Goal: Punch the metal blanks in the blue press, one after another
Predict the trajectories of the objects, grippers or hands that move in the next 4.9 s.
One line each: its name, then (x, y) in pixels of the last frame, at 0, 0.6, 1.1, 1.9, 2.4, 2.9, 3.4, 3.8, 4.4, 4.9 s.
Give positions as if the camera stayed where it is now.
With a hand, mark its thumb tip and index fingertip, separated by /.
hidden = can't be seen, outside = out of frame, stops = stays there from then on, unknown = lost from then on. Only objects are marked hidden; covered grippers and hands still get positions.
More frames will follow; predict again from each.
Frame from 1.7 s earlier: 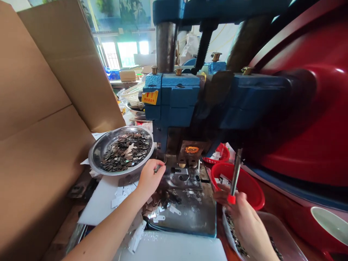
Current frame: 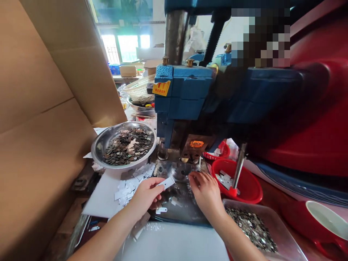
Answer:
flat rectangular metal blank: (166, 183) (178, 182) (182, 162) (181, 166) stops
left hand: (166, 186)/(167, 182) (168, 185)/(175, 179) (172, 170)/(180, 165) (166, 185)/(170, 183) (168, 191)/(170, 192) (170, 180)/(173, 175) (174, 165)/(176, 164) (177, 163)/(178, 162) (175, 162)/(176, 158) (152, 183)/(156, 182)
right hand: (189, 175)/(188, 176) (187, 175)/(181, 174) (187, 164)/(184, 163) (198, 174)/(195, 172) (202, 183)/(198, 179) (189, 166)/(187, 167) (186, 173)/(183, 164) (187, 172)/(182, 165) (189, 172)/(186, 166) (237, 189)/(219, 177)

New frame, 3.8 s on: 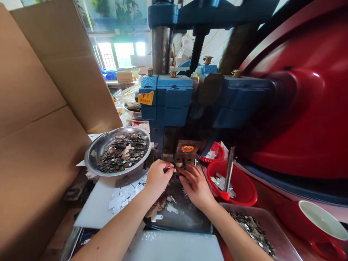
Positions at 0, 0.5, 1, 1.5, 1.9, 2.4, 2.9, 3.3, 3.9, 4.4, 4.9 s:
flat rectangular metal blank: hidden hidden hidden hidden hidden (157, 195) (158, 194) (163, 193) (171, 190) (176, 184) (176, 168)
left hand: (171, 168)/(173, 167) (170, 167)/(171, 163) (147, 189)/(151, 188) (129, 221)/(133, 215) (144, 207)/(141, 210) (155, 201)/(160, 187) (158, 200)/(161, 188) (162, 193)/(164, 187) (169, 190)/(171, 184) (175, 184)/(176, 179) (174, 168)/(176, 162)
right hand: (181, 177)/(177, 170) (183, 177)/(181, 170) (230, 192)/(213, 181) (226, 187)/(207, 175) (187, 168)/(189, 171) (190, 194)/(186, 197) (188, 197)/(185, 201) (182, 173)/(178, 174) (182, 189)/(176, 186) (181, 184)/(179, 183) (181, 167)/(179, 165)

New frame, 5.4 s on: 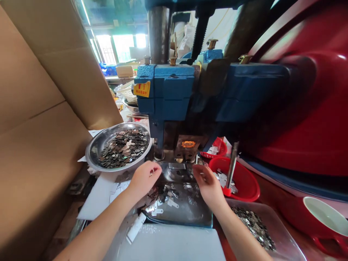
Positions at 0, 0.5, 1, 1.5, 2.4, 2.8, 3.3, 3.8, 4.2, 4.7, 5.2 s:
left hand: (160, 170)/(162, 171) (170, 195)/(171, 192) (169, 195)/(170, 195) (169, 194)/(169, 197) (168, 193)/(170, 196) (164, 183)/(170, 181) (163, 170)/(165, 168) (169, 162)/(171, 160) (172, 162)/(174, 162) (171, 163)/(173, 162) (166, 163)/(167, 163)
right hand: (194, 170)/(192, 168) (202, 183)/(197, 181) (199, 185)/(194, 179) (199, 184)/(196, 178) (200, 183)/(195, 179) (195, 175)/(191, 176) (180, 168)/(176, 166) (183, 170)/(178, 166) (182, 173)/(178, 167) (182, 169)/(178, 163) (185, 175)/(181, 172)

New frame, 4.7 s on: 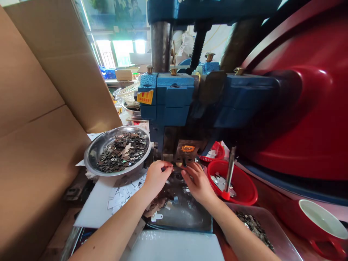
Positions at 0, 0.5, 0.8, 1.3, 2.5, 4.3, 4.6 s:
flat rectangular metal blank: (176, 169) (175, 170) (176, 170) (175, 168) (178, 169) (215, 169) hidden
left hand: (170, 166)/(172, 166) (165, 167)/(166, 167) (166, 166)/(168, 165) (167, 166)/(169, 165) (172, 166)/(175, 165) (143, 210)/(145, 208) (140, 206)/(144, 207)
right hand: (181, 172)/(177, 167) (184, 179)/(180, 176) (183, 173)/(180, 173) (178, 173)/(175, 170) (179, 176)/(178, 168) (215, 172)/(213, 171) (205, 191)/(200, 188)

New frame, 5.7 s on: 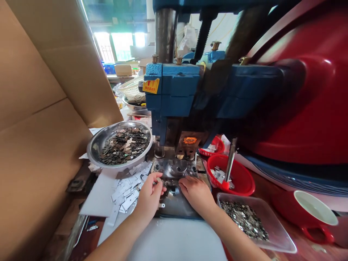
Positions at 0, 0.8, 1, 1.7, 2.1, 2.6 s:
flat rectangular metal blank: hidden hidden hidden hidden (173, 176) (178, 162)
left hand: (162, 181)/(161, 176) (160, 182)/(161, 171) (174, 218)/(184, 216) (155, 183)/(154, 186) (166, 171)/(165, 169) (173, 160)/(175, 158)
right hand: (183, 183)/(181, 186) (187, 169)/(179, 163) (183, 183)/(176, 181) (184, 192)/(178, 191) (175, 182)/(171, 179) (183, 161)/(181, 161)

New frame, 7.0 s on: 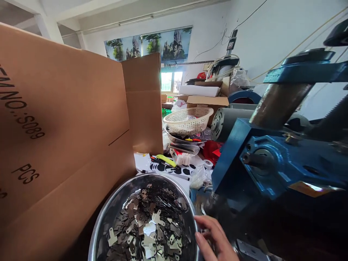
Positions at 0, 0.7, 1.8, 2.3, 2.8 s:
steel bowl of metal parts: hidden (156, 208) (163, 189) stops

